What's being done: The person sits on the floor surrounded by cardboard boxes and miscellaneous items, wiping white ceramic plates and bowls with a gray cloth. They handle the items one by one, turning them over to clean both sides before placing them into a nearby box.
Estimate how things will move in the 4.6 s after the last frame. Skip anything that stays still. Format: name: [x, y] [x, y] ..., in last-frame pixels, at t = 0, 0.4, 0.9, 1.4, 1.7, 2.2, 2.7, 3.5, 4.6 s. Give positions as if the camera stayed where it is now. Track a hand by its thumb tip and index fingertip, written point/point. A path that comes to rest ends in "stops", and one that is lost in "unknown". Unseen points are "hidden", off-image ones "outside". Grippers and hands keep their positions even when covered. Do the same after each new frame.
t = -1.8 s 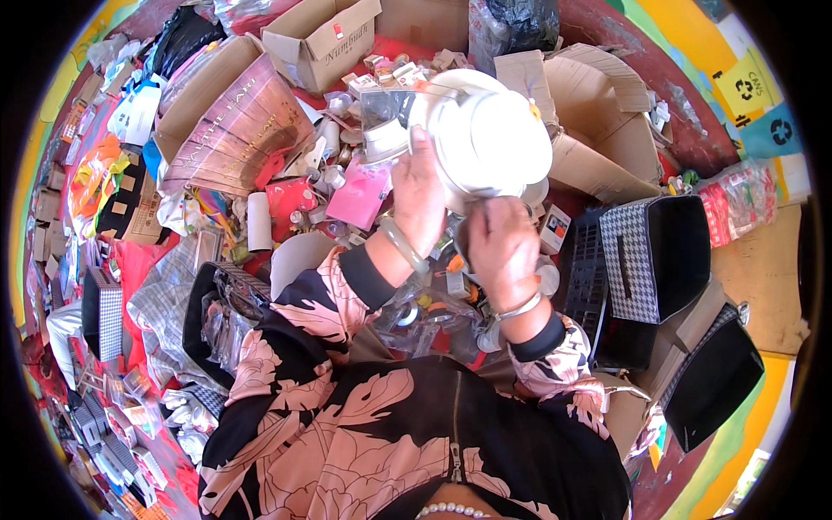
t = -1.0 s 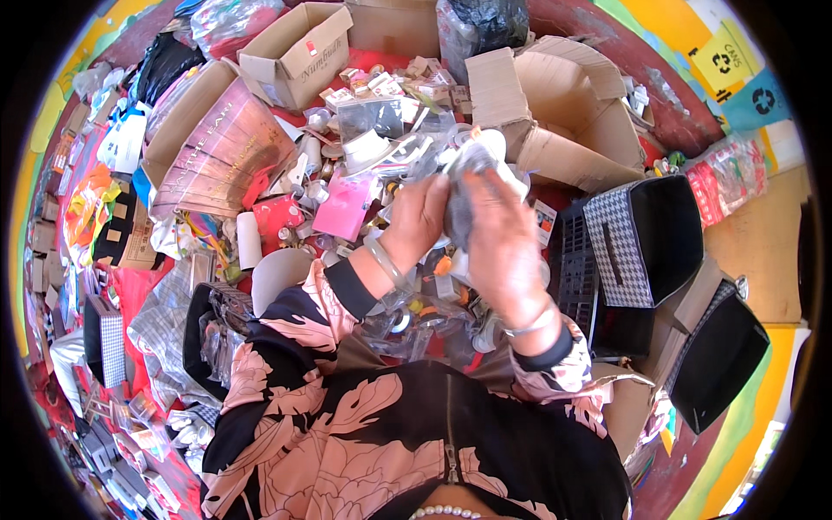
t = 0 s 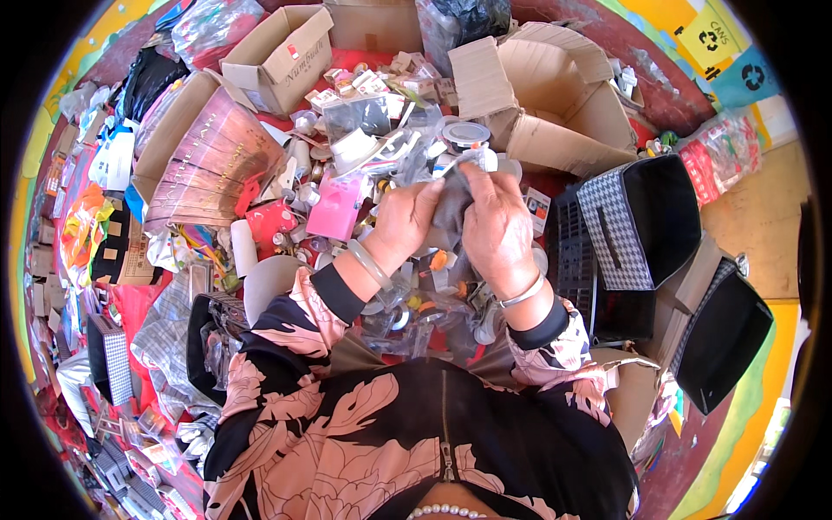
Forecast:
white round recessed light fixture: [471, 164] [451, 189] [453, 231] [452, 249] [454, 250] [456, 228] [445, 227] [446, 247] [446, 221]
gray cloth: [452, 205] [543, 218] [524, 192] [508, 222] [505, 223] [527, 218] [523, 219] [494, 218] [522, 234]
left hand: [437, 182]/[430, 204] [423, 164]/[424, 181] [420, 167]/[422, 189] [439, 188]/[435, 208] [437, 194]/[435, 215] [403, 167]/[426, 185] [398, 158]/[415, 181] [435, 199]/[423, 212] [373, 156]/[399, 164]
right hand: [478, 207]/[462, 171] [598, 208]/[586, 171] [539, 203]/[543, 191] [494, 222]/[483, 200] [494, 222]/[484, 205] [514, 215]/[506, 200] [542, 213]/[514, 198] [486, 221]/[479, 217] [512, 222]/[499, 215]

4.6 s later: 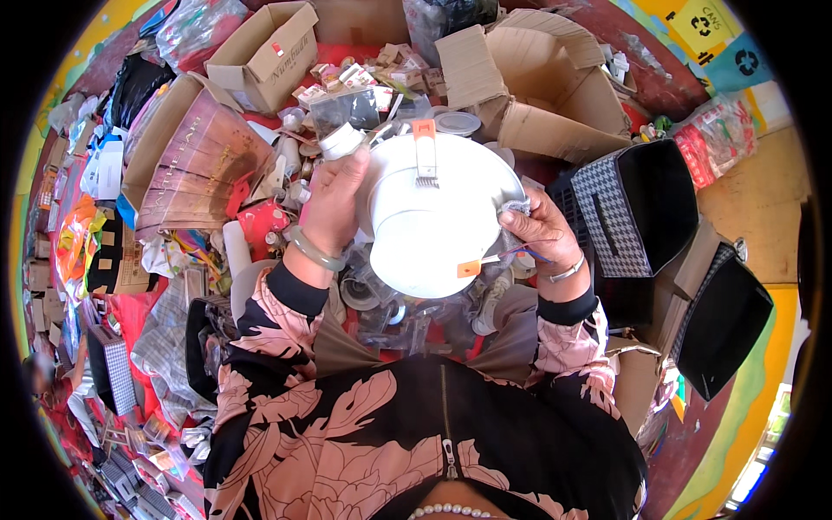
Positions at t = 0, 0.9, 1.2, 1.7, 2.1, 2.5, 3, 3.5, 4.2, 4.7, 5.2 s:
white round recessed light fixture: [435, 213] [432, 215] [425, 227] [437, 210] [424, 208] [425, 230] [421, 220] [430, 236] [432, 220] [409, 155] [402, 147]
gray cloth: [515, 224] [544, 163] [466, 191] [490, 194] [480, 207] [466, 213] [548, 198] [488, 201] [519, 205] [494, 189] [558, 198]
left hand: [357, 149]/[385, 156] [416, 186]/[402, 192] [423, 186]/[403, 201] [412, 185]/[393, 196] [403, 185]/[391, 185] [414, 193]/[399, 196] [370, 156]/[386, 167] [411, 192]/[402, 200] [352, 156]/[379, 164] [314, 128]/[353, 117] [306, 128]/[343, 113]
right hand: [503, 212]/[490, 205] [590, 161]/[576, 154] [461, 238]/[452, 214] [485, 206]/[485, 186] [480, 227]/[471, 207] [472, 218]/[463, 204] [577, 197]/[573, 179] [487, 214]/[479, 199] [506, 213]/[496, 197] [486, 189]/[478, 168] [555, 173]/[570, 149]

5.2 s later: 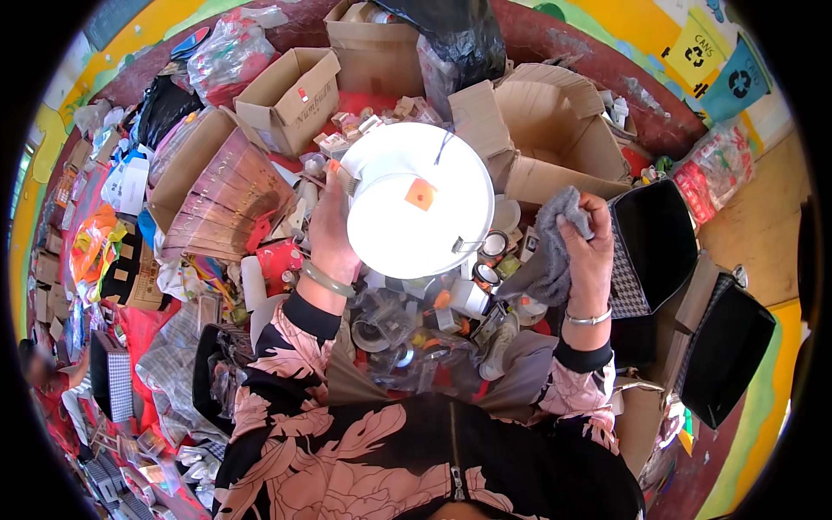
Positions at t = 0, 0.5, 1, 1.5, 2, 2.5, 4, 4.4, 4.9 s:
white round recessed light fixture: [417, 200] [444, 244] [425, 217] [443, 270] [419, 202] [428, 222] [425, 204] [435, 197] [434, 217]
gray cloth: [553, 244] [500, 234] [499, 236] [460, 241] [507, 277] [461, 218] [565, 269] [458, 258] [488, 215]
left hand: [335, 178]/[367, 167] [380, 205]/[404, 217] [333, 182]/[371, 175] [394, 220]/[407, 225] [326, 173]/[362, 164] [378, 200]/[381, 209] [349, 177]/[387, 170] [370, 195]/[400, 195] [382, 204]/[397, 199]
right hand: [550, 222]/[563, 199] [504, 247]/[504, 225] [506, 253]/[494, 234] [496, 251]/[479, 232] [532, 265]/[519, 250] [480, 238]/[463, 217] [601, 262]/[555, 207] [444, 246]/[502, 182] [505, 227]/[508, 204]

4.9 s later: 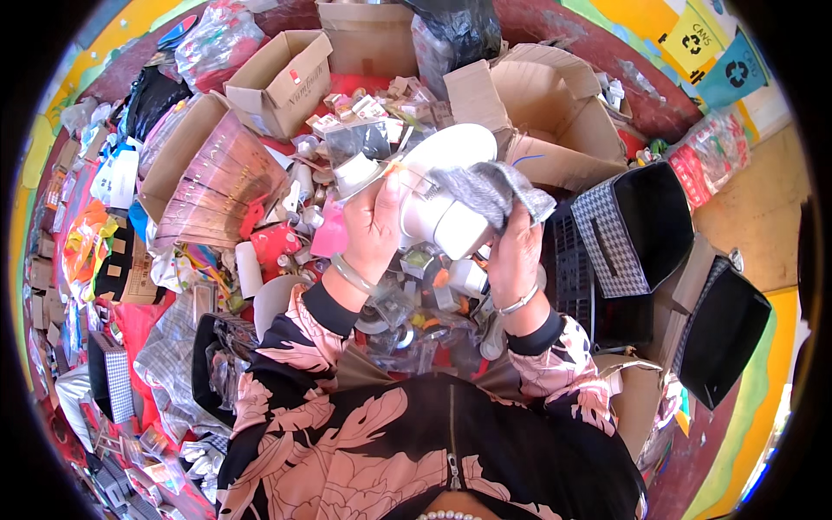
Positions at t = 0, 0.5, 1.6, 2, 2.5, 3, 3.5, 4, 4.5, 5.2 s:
white round recessed light fixture: [442, 192] [435, 155] [439, 180] [444, 216] [439, 166] [431, 162] [399, 166] stops
gray cloth: [494, 191] [436, 221] [446, 223] [498, 189] [430, 218] [454, 196] [477, 205] [567, 180] [433, 212] [482, 200]
left hand: [389, 178]/[403, 174] [394, 178]/[406, 183] [427, 200]/[425, 202] [406, 176]/[411, 188] [416, 171]/[423, 187] [387, 162]/[406, 175] [330, 148]/[358, 137] [335, 157]/[360, 148] [336, 163]/[368, 151] [330, 156]/[361, 144]
right hand: [512, 203]/[514, 180] [444, 268]/[440, 215] [462, 238]/[456, 182] [536, 202]/[538, 172] [468, 226]/[456, 184] [420, 264]/[406, 229] [492, 219]/[481, 188] [557, 196]/[566, 180] [452, 248]/[426, 217] [514, 210]/[501, 183]

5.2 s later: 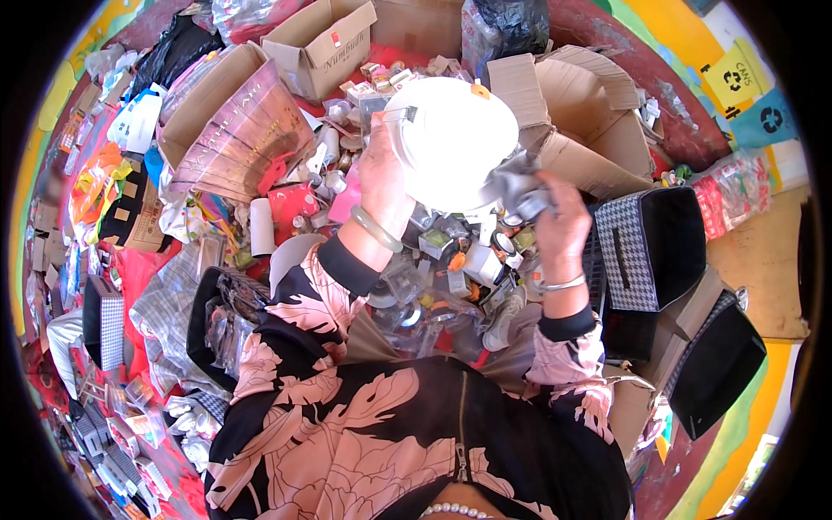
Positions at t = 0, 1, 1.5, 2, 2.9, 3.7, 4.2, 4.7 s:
white round recessed light fixture: [450, 142] [486, 147] [481, 144] [440, 124] [473, 156] [464, 151] [465, 145] [461, 155]
gray cloth: [520, 190] [469, 201] [452, 206] [509, 202] [549, 212] [537, 197] [586, 192] [584, 193]
left hand: [375, 119]/[408, 113] [432, 143]/[458, 152] [424, 134]/[450, 150] [356, 102]/[391, 90] [394, 113]/[426, 106] [396, 117]/[414, 109] [386, 110]/[414, 102] [394, 122]/[421, 116]
right hand: [549, 205]/[542, 176] [476, 211]/[474, 180] [465, 223]/[462, 188] [540, 201]/[541, 183] [537, 230]/[556, 213] [547, 221]/[549, 192] [616, 202]/[603, 182] [595, 198]/[599, 185]

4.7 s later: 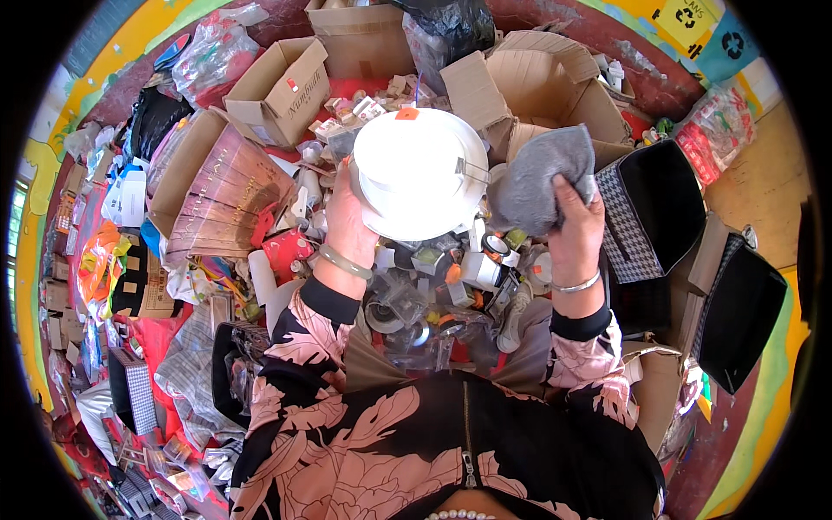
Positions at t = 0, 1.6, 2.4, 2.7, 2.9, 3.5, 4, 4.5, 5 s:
white round recessed light fixture: [419, 173] [418, 173] [420, 168] [409, 167] [418, 167] [409, 162] [422, 161] [422, 163] [439, 183]
gray cloth: [543, 178] [439, 260] [471, 213] [458, 259] [421, 302] [481, 253] [417, 225] [431, 226] [464, 241]
left hand: [347, 158]/[372, 146] [341, 157]/[366, 146] [340, 157]/[370, 143] [335, 157]/[360, 143] [343, 156]/[367, 142] [329, 156]/[369, 149] [366, 161]/[393, 165] [375, 161]/[398, 166] [411, 187]/[409, 206]
right hand: [555, 181]/[557, 165] [461, 264]/[449, 246] [488, 225]/[492, 179] [465, 250]/[454, 228] [439, 297]/[409, 277] [491, 229]/[474, 222] [422, 255]/[413, 229] [439, 253]/[424, 222] [491, 201]/[485, 180]

